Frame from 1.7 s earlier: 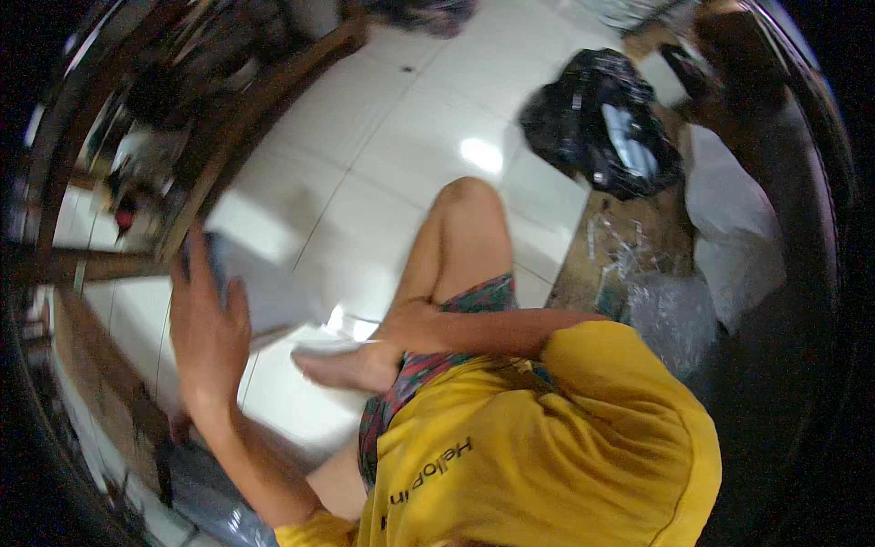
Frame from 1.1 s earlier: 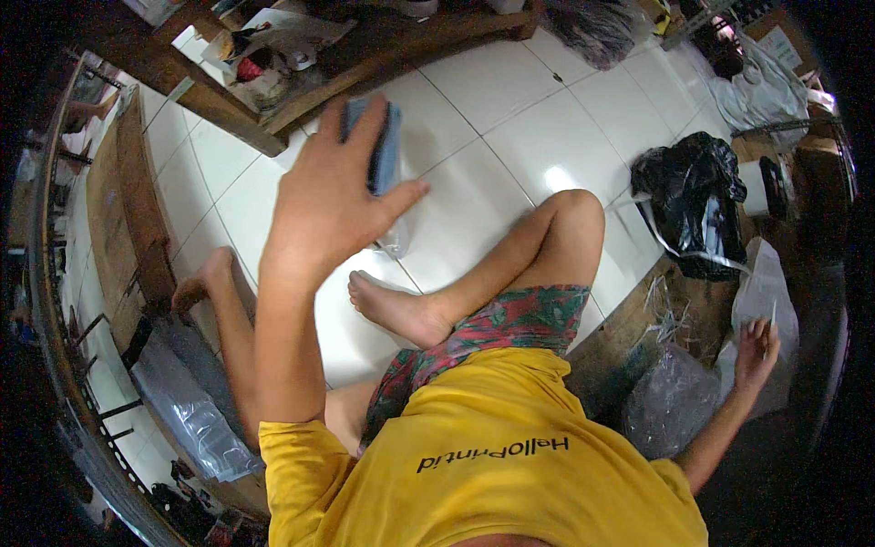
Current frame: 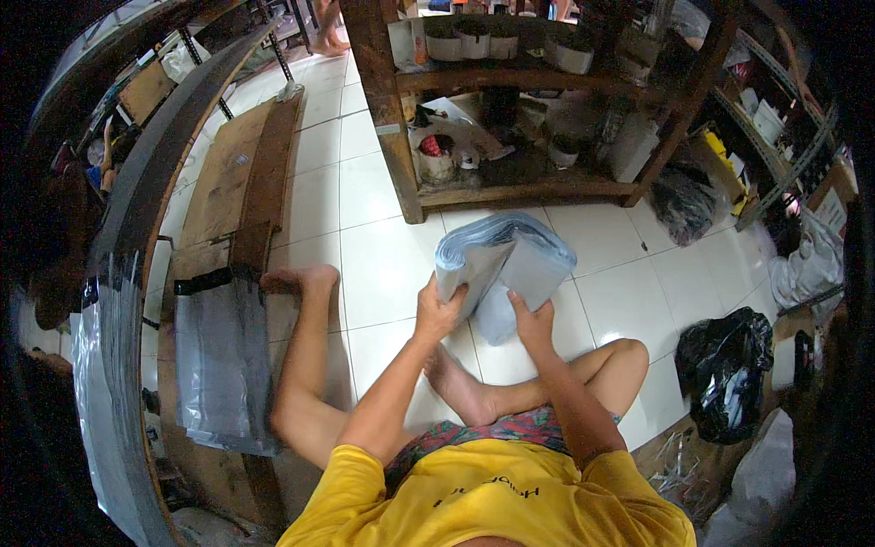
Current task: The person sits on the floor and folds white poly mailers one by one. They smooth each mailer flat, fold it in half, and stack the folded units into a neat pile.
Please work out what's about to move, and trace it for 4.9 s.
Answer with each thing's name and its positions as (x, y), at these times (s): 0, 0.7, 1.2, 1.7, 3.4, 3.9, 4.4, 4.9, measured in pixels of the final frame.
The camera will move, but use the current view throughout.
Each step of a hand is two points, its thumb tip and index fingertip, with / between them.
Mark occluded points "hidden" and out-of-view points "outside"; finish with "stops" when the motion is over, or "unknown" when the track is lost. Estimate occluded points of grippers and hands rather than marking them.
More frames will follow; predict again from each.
stack of white poly mailers: (503, 267) (462, 330) (465, 320) (494, 333) (510, 316) (492, 324) stops
left hand: (465, 290)/(458, 274) (428, 313)/(433, 286) (427, 315)/(444, 293) (454, 316)/(460, 295) (475, 313)/(454, 302) (413, 333)/(399, 330) (413, 337)/(395, 332) (411, 340)/(394, 339)
right hand: (509, 296)/(522, 284) (465, 299)/(456, 290) (465, 293)/(469, 281) (513, 315)/(519, 304) (536, 321)/(540, 312) (560, 309)/(572, 300) (569, 312)/(573, 301) (566, 304)/(579, 279)

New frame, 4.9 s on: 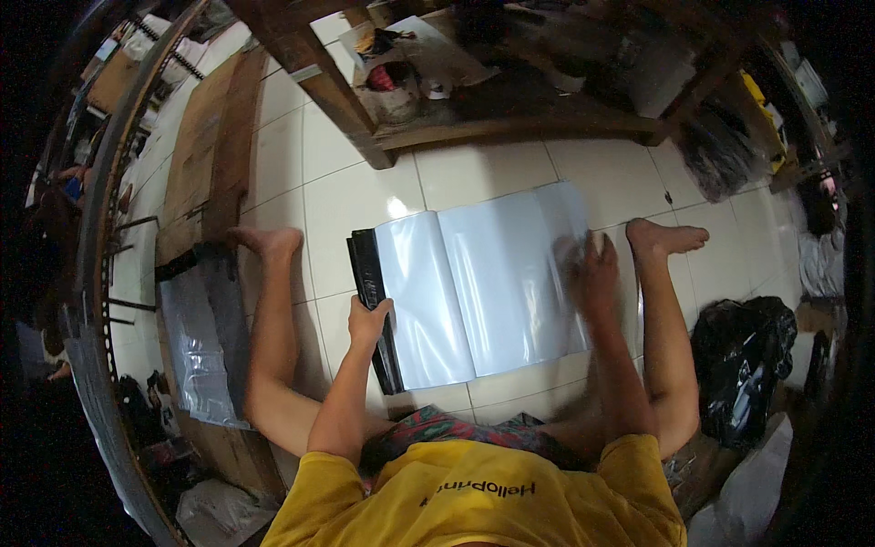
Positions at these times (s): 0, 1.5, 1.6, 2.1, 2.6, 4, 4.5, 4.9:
left hand: (388, 303)/(370, 300) (466, 311)/(440, 277) (467, 311)/(441, 276) (465, 313)/(440, 280) (471, 246)/(442, 214) (425, 322)/(403, 291) (392, 292)/(382, 283) (386, 286)/(378, 287)
right hand: (569, 264)/(587, 234) (543, 295)/(560, 255) (545, 267)/(563, 227) (522, 225)/(541, 184) (527, 229)/(538, 190) (554, 301)/(565, 262) stops

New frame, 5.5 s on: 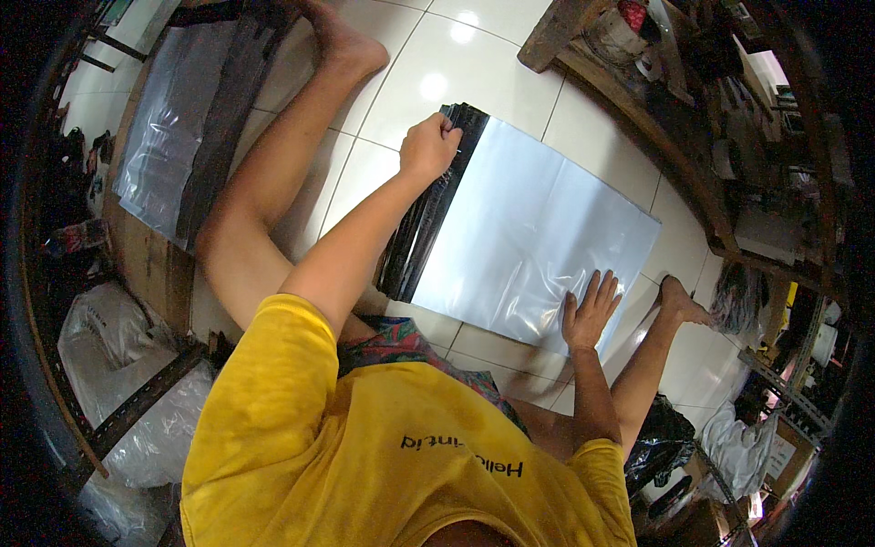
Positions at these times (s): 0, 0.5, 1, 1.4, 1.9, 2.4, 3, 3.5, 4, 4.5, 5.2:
stack of white poly mailers: (517, 230) (519, 231) (529, 244) (529, 244) (529, 244) (529, 244) (529, 244) (532, 241) (535, 241) (540, 237) (528, 225)
left hand: (456, 133)/(447, 132) (454, 123)/(449, 119) (441, 133)/(445, 104) (459, 269)/(454, 218) (441, 259)/(443, 212) (468, 333)/(484, 317) (480, 318)/(489, 309) (465, 306)/(471, 298) (454, 300)/(467, 286) (438, 282)/(451, 271) (412, 271)/(428, 254)
right hand: (570, 293)/(599, 271) (570, 293)/(599, 271) (557, 294)/(588, 270) (557, 293)/(587, 270) (562, 289)/(590, 268) (514, 335)/(525, 310) (517, 326)/(519, 312) (518, 324)/(520, 310) (520, 325)/(522, 306) (524, 317)/(522, 294) (583, 337)/(582, 322)

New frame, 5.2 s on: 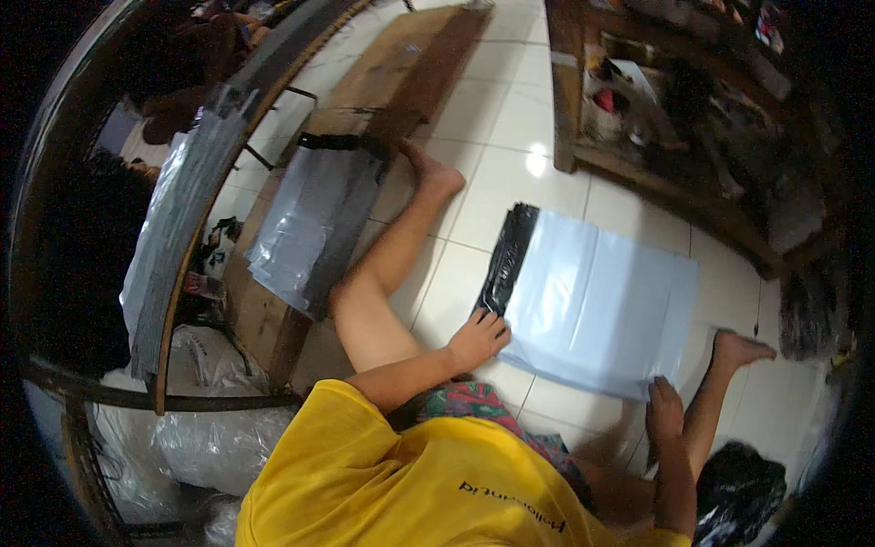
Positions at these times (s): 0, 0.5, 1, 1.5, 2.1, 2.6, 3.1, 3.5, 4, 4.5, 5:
left hand: (494, 347)/(507, 332) (476, 337)/(488, 324) (469, 338)/(484, 314) (466, 338)/(487, 327) (521, 369)/(545, 336) (500, 351)/(506, 343) (496, 306)/(497, 296) (498, 296)/(494, 282) (510, 333)/(529, 302) (513, 298)/(486, 287) (541, 353)/(559, 322)
right hand: (657, 402)/(654, 386) (663, 397)/(662, 380) (660, 395)/(659, 380) (661, 395)/(661, 381) (664, 383)/(667, 378) (659, 396)/(665, 385) (675, 357)/(679, 358) (640, 375)/(645, 343) (643, 372)/(644, 343) (659, 355)/(676, 351) (638, 371)/(653, 345)

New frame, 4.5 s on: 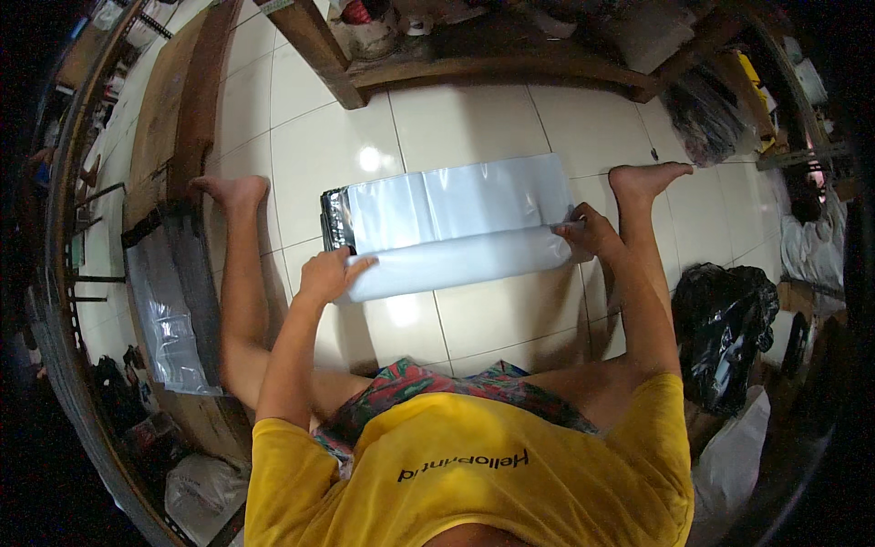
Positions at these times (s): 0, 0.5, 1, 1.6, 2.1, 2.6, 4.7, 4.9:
stack of white poly mailers: (448, 226) (442, 228) (446, 226) (435, 225) (433, 227) (436, 234) (443, 247) (443, 247)
left hand: (372, 263)/(345, 267) (433, 298)/(430, 260) (322, 274)/(315, 261) (333, 263)/(337, 261) (339, 288)/(341, 269) (346, 316)/(344, 303) (356, 331)/(355, 331) (356, 333)/(358, 335)
right hand: (556, 230)/(573, 214) (543, 258)/(542, 227) (549, 259)/(528, 218) (555, 260)/(534, 221) (547, 274)/(531, 222) (551, 286)/(541, 257) (547, 303)/(530, 262) (545, 303)/(530, 261)

